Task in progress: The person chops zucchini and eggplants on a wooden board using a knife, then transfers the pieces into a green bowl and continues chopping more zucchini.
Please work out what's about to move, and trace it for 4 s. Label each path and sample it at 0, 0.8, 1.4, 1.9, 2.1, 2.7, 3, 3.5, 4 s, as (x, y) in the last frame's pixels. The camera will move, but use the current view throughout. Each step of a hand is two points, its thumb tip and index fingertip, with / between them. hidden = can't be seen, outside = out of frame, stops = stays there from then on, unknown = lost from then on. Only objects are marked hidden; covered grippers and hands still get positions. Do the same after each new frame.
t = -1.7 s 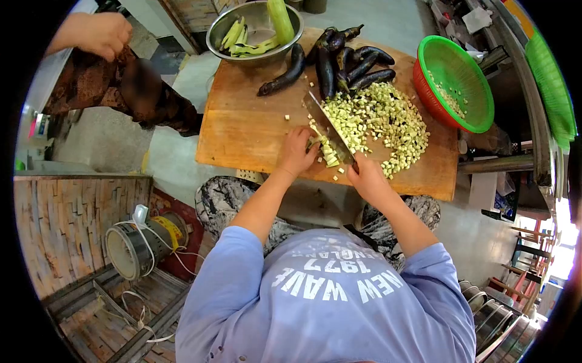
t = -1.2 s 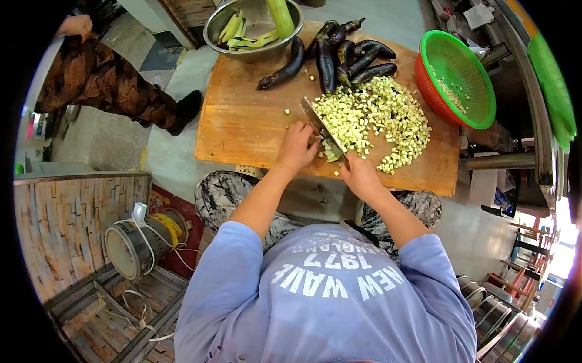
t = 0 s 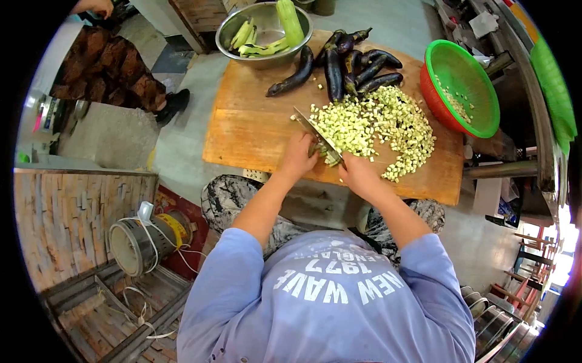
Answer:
steel cleaver: (317, 133) (321, 131) (309, 138) (325, 139) (361, 132) (354, 172) (383, 146) (423, 126) (444, 164)
bundle of eggplant strips: (325, 152) (317, 150) (312, 156) hidden hidden hidden hidden hidden hidden
pile of diced eggplant: (380, 125) (380, 125) (380, 125) (380, 125) (385, 118) (399, 122) (401, 120) (421, 126) (401, 124)
left hand: (317, 152)/(314, 140) (315, 157)/(310, 144) (313, 158)/(310, 150) (321, 155)/(322, 149) (316, 142)/(316, 137) (316, 157)/(306, 145) (364, 128)/(354, 115) (440, 155)/(444, 142) (413, 136)/(409, 111)
right hand: (342, 166)/(347, 166) (344, 163)/(349, 162) (335, 165)/(339, 164) (348, 163)/(350, 162) (383, 156)/(386, 157) (387, 191)/(388, 188) (406, 171)/(408, 171) (436, 177)/(426, 166) (452, 214)/(449, 196)

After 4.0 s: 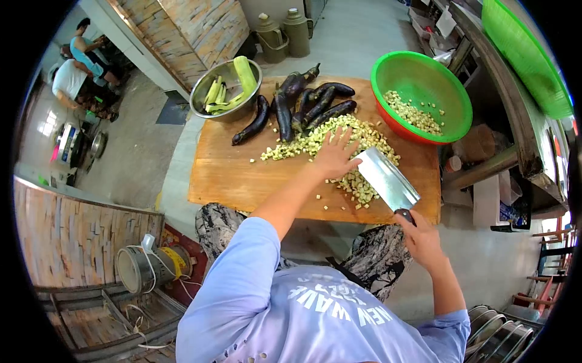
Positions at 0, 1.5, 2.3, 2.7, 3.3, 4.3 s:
steel cleaver: (388, 180) (391, 198) (280, 190) (288, 182) (269, 198) (259, 190)
long peeled eggplant: (226, 104) (187, 103) (275, 181) (270, 184) (258, 189) (256, 190)
left hand: (359, 159)/(355, 136) (180, 99)/(174, 95) (262, 201)/(254, 192) (258, 187)/(260, 175) (262, 198)/(255, 188) (261, 198)/(253, 188)
right hand: (409, 230)/(397, 212) (396, 247)/(396, 233) (299, 222)/(306, 218) (303, 212)/(309, 212) (286, 216)/(291, 210) (284, 213)/(291, 211)

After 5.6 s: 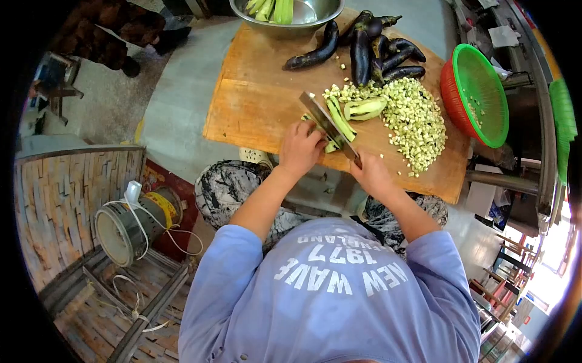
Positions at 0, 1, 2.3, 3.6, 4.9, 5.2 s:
long peeled eggplant: (322, 133) (320, 137) (322, 134) (315, 138) (311, 138) (315, 143)
left hand: (322, 143)/(321, 133) (318, 145)/(314, 132) (323, 149)/(316, 144) (302, 141)/(312, 133) (288, 83)/(291, 73) (301, 136)/(305, 126)

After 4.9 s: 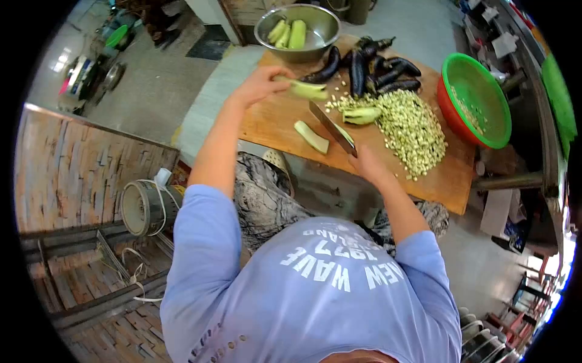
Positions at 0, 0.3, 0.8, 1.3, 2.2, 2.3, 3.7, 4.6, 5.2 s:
steel cleaver: (332, 128) (334, 125) (321, 132) (325, 136) (315, 132) (322, 130) (324, 128) (341, 144) (340, 132)
long peeled eggplant: (311, 137) (315, 142) (310, 137) (315, 138) (316, 141) (315, 140) (318, 142) (348, 119) (348, 119)
peeled eggplant half: (362, 115) (362, 115) (362, 115) (362, 115) (362, 115) (362, 115) (362, 115) (369, 103) (336, 141)
left hand: (288, 88)/(292, 83) (304, 136)/(309, 129) (317, 157)/(314, 141) (321, 154)/(317, 140) (319, 151)/(317, 141) (318, 151)/(316, 142) (319, 149)/(318, 141) (363, 114)/(363, 95) (327, 146)/(332, 133)
right hand: (351, 157)/(356, 156) (351, 155)/(356, 155) (346, 159)/(351, 159) (349, 164)/(353, 163) (338, 160)/(344, 159) (340, 159)/(346, 159) (341, 161)/(346, 162) (348, 163)/(352, 162) (361, 161)/(366, 161)

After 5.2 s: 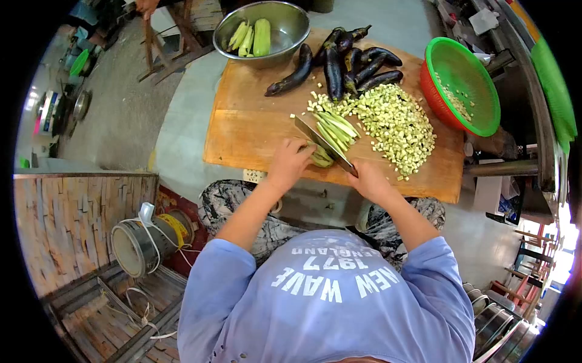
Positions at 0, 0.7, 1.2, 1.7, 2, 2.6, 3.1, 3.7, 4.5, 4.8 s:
steel cleaver: (323, 143) (321, 157) (320, 154) (310, 147) (323, 159) (309, 144) (316, 157) (295, 152) (379, 154) (376, 150)
peeled eggplant half: (319, 154) (312, 156) (314, 156) (318, 153) (318, 153) (318, 152) (319, 153) (314, 148) (329, 145) (332, 147)
stack of peeled eggplant slices: hidden hidden hidden hidden hidden hidden hidden hidden (271, 136) (260, 134)
left hand: (311, 162)/(314, 148) (309, 162)/(306, 152) (308, 162)/(305, 152) (309, 162)/(304, 152) (308, 162)/(301, 154) (307, 163)/(300, 154) (307, 161)/(299, 153) (304, 164)/(299, 154) (269, 147)/(262, 131) (320, 143)/(324, 130)
right hand: (349, 174)/(355, 172) (354, 182)/(358, 175) (352, 180)/(357, 176) (339, 174)/(345, 172) (356, 185)/(360, 180) (342, 175)/(344, 169) (348, 181)/(354, 177) (325, 182)/(322, 172) (383, 201)/(384, 197) (378, 197)/(379, 194)

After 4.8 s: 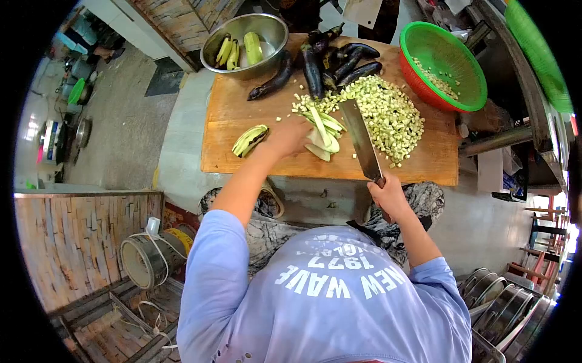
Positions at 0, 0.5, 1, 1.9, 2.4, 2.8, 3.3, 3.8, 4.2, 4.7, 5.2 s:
steel cleaver: (359, 139) (351, 143) (308, 143) (306, 142) (301, 141) (297, 141) (303, 133) (309, 141) (311, 146) (319, 148) (299, 139)
peeled eggplant half: (319, 143) (315, 153) (293, 149) (310, 152) (309, 154) (310, 155) (307, 149) (309, 157) (325, 139) stops
stack of peeled eggplant slices: (250, 140) (250, 140) (250, 140) (250, 140) (250, 140) (250, 140) (250, 140) (250, 140) (261, 140) (297, 148) (298, 148)
left hand: (307, 141)/(308, 128) (304, 152)/(311, 138) (276, 148)/(282, 138) (303, 157)/(303, 146) (303, 157)/(301, 148) (301, 158)/(299, 150) (302, 158)/(299, 149) (302, 162)/(299, 153) (260, 140)/(253, 135) (294, 161)/(284, 150) (301, 157)/(300, 146)
right hand: (368, 184)/(369, 182) (362, 187)/(365, 185) (329, 174)/(335, 174) (337, 169)/(341, 162) (331, 167)/(336, 162) (328, 166)/(334, 162) (329, 162)/(336, 161) (330, 171)/(336, 169) (330, 180)/(336, 179) (346, 169)/(349, 161) (330, 164)/(335, 160)

